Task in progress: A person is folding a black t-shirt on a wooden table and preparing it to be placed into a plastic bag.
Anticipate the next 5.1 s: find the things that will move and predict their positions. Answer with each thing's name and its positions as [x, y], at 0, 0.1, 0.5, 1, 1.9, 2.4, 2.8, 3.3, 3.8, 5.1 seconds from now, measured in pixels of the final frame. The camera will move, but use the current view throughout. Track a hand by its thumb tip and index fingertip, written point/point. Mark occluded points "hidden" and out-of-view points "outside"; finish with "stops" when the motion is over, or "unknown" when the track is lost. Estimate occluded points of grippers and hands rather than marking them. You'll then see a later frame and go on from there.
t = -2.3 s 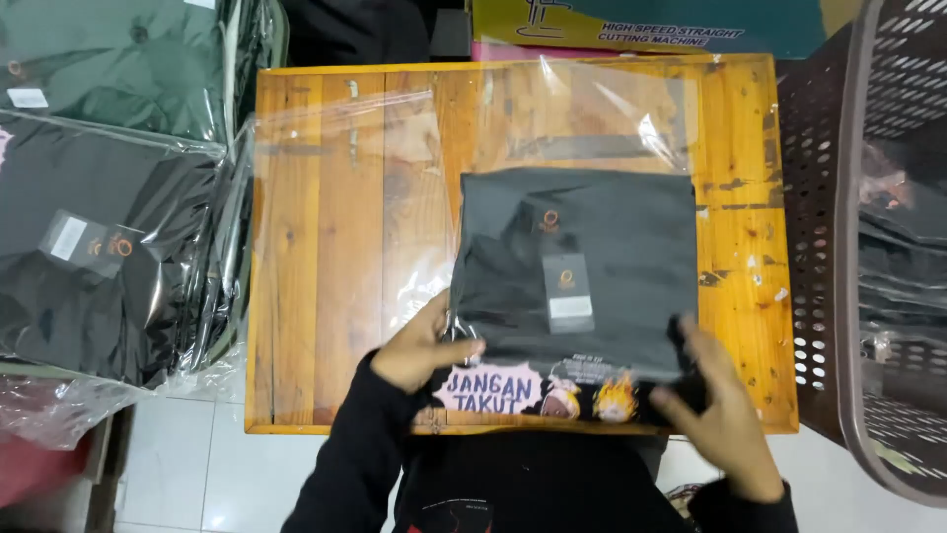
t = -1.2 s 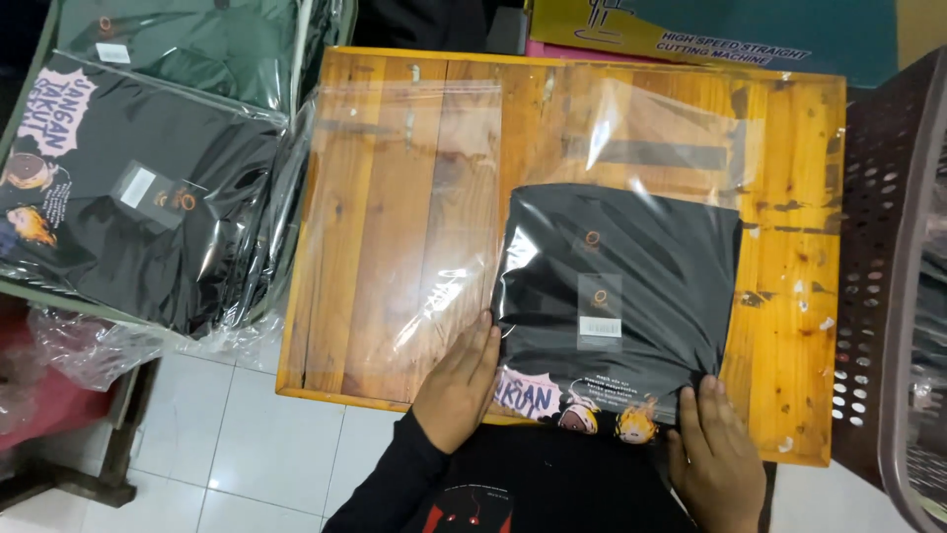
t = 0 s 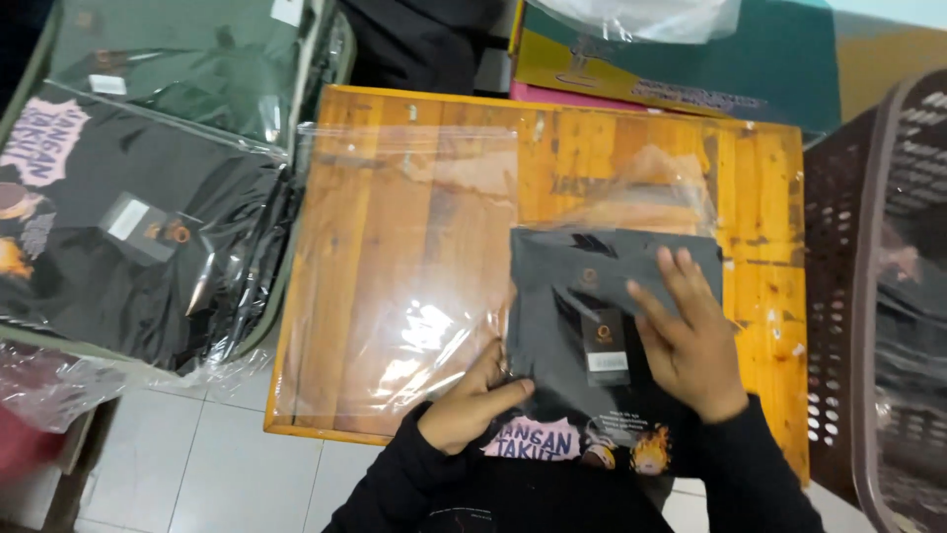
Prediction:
folded black printed t-shirt: [610, 348] [612, 346] [660, 319] [662, 318] [652, 318] [643, 319] [639, 314] [643, 317] [632, 323] [615, 286]
clear plastic bag: [613, 296] [615, 293] [666, 270] [655, 263] [649, 269] [640, 265] [638, 258] [640, 264] [633, 271] [608, 248]
left hand: [531, 383]/[532, 338] [530, 377]/[526, 329] [577, 357]/[584, 328] [572, 378]/[585, 323] [572, 365]/[583, 329] [567, 363]/[567, 357] [559, 360]/[569, 345] [570, 403]/[554, 337] [524, 363]/[529, 368] [513, 359]/[495, 313]
right hand: [644, 317]/[629, 287] [624, 392]/[631, 341] [614, 423]/[583, 384] [606, 416]/[580, 385] [600, 406]/[587, 364] [535, 431]/[543, 340] [543, 420]/[550, 327] [620, 401]/[612, 354] [580, 413]/[557, 356] [526, 377]/[516, 317]

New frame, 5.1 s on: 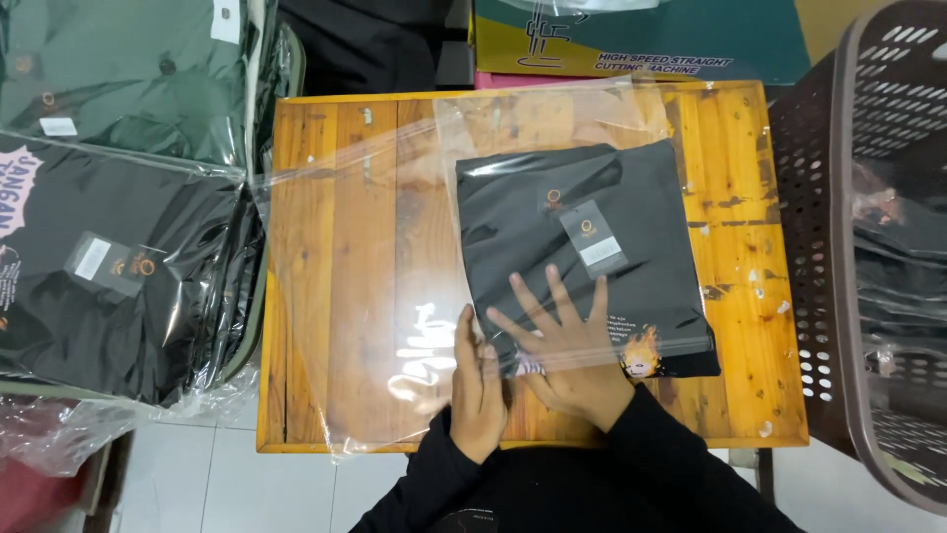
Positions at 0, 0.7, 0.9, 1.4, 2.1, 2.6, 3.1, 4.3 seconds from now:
folded black printed t-shirt: [583, 266] [555, 277] [544, 294] [522, 288] [530, 345] [561, 312] [545, 303] [555, 280]
clear plastic bag: [571, 230] [532, 248] [519, 265] [502, 264] [524, 305] [555, 286] [542, 286] [555, 282]
left hand: [487, 353]/[467, 308] [458, 362]/[443, 303] [503, 364]/[472, 307] [468, 351]/[390, 293] [471, 410]/[477, 372] [473, 374]/[472, 332] [481, 428]/[422, 328] [460, 353]/[463, 325]
right hand: [506, 369]/[489, 310] [545, 392]/[490, 375] [495, 420]/[485, 411] [630, 391]/[692, 369] [660, 357]/[637, 335] [698, 344]/[701, 304] [631, 419]/[651, 347] [664, 392]/[655, 368]

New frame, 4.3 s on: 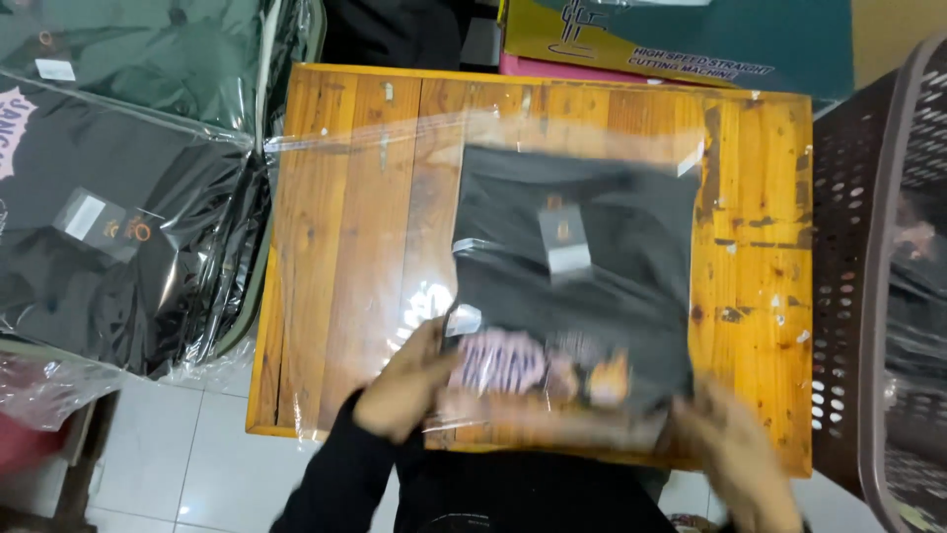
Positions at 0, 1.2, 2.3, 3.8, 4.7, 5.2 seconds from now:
folded black printed t-shirt: [571, 278] [567, 225] [559, 235] [575, 241] [610, 210] [611, 206]
clear plastic bag: [571, 281] [566, 243] [558, 251] [575, 259] [614, 227] [617, 224]
left hand: [466, 347]/[470, 317] [542, 289]/[505, 219] [550, 233]/[522, 162] [504, 224]/[477, 234] [586, 351]/[600, 285] [522, 397]/[551, 376]
right hand: [672, 405]/[665, 379] [597, 275]/[626, 209] [591, 192]/[614, 136] [531, 345]/[562, 292] [661, 312]/[676, 262] [543, 420]/[541, 398]

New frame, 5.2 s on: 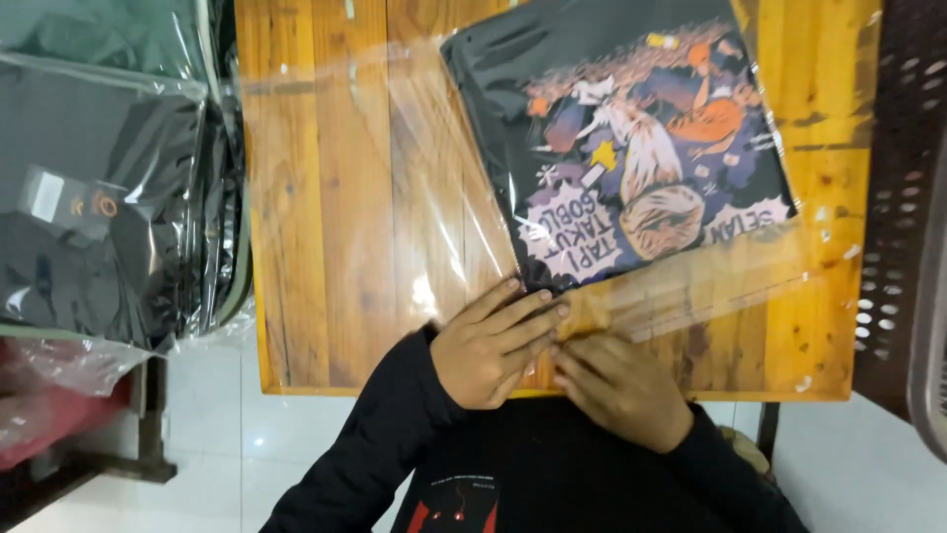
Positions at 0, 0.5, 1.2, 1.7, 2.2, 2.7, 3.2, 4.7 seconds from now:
folded black printed t-shirt: [621, 133] [624, 141] [620, 137] [626, 129] [643, 131] [604, 152] [605, 153] [629, 163]
clear plastic bag: [629, 154] [630, 157] [626, 155] [632, 149] [647, 152] [605, 171] [606, 171] [633, 180]
thin adhesive backing strip: [692, 308] [689, 311] [687, 307] [907, 351] hidden hidden hidden hidden
left hand: [531, 355]/[562, 330] [531, 350]/[559, 325] [532, 353]/[559, 328] [561, 330]/[572, 310] [543, 359]/[547, 346] [451, 324]/[459, 311] [476, 315]/[479, 310] [518, 347]/[518, 342]
right hand: [556, 375]/[553, 353] [562, 385]/[571, 384] [584, 359]/[575, 367] outside unknown

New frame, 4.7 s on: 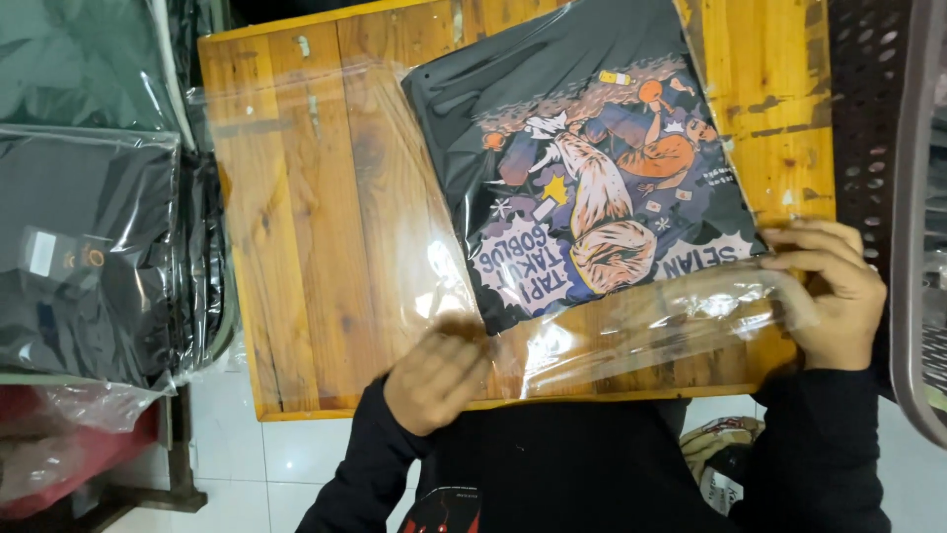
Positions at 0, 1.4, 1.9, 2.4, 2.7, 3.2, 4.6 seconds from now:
folded black printed t-shirt: [583, 163] [558, 170] [562, 167] [564, 164] [566, 161] [568, 155] [572, 176]
clear plastic bag: [589, 179] [561, 183] [563, 175] [564, 165] [566, 161] [568, 155] [572, 176]
left hand: [487, 354]/[487, 350] [457, 347]/[455, 338] [452, 333]/[463, 320] [451, 316]/[457, 313] [444, 301]/[456, 310] [450, 286]/[443, 292] [453, 243]/[427, 191]
right hand: [757, 263]/[765, 264] [724, 299]/[714, 286] [722, 293]/[717, 279] [731, 272]/[725, 264] [724, 256]/[719, 248] [723, 250]/[725, 259] [516, 337]/[517, 248]

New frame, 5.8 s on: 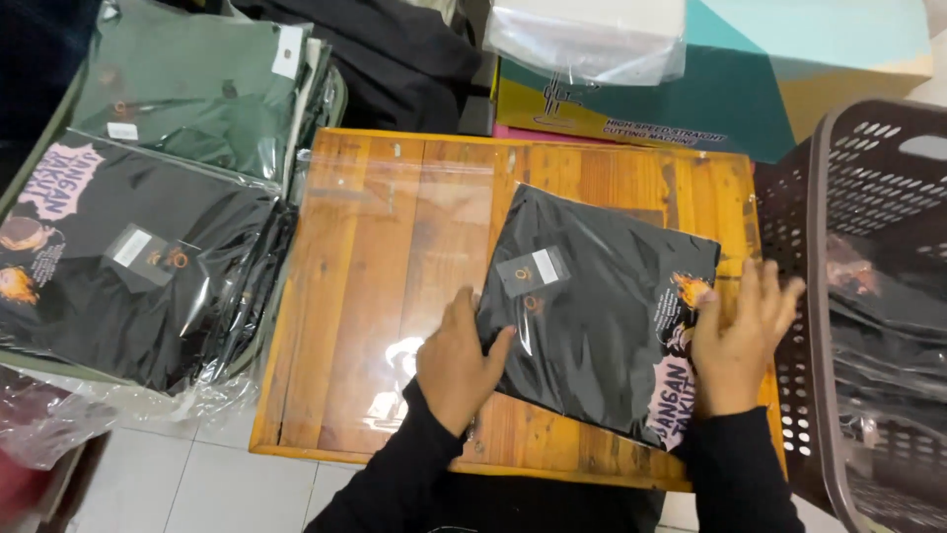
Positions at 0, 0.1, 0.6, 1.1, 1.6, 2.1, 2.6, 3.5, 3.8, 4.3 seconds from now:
folded black printed t-shirt: [599, 314] [608, 310] [610, 303] [602, 309] [600, 303] [621, 306] [426, 268] [134, 238] [142, 239] [151, 237]
clear plastic bag: [599, 314] [608, 310] [610, 303] [602, 309] [600, 303] [621, 306] [426, 268] [134, 238] [142, 239] [151, 237]
left hand: [518, 331]/[480, 298] [538, 314]/[510, 265] [579, 302]/[558, 235] [562, 245]/[556, 197] [512, 257]/[508, 238] [557, 262]/[536, 273] [262, 258]/[241, 224] [77, 181]/[55, 144] [88, 183]/[54, 144] [98, 183]/[67, 148]
right hand: [700, 294]/[742, 257] [672, 293]/[707, 246] [618, 293]/[646, 246] [663, 268]/[679, 227] [701, 322]/[728, 306] unknown

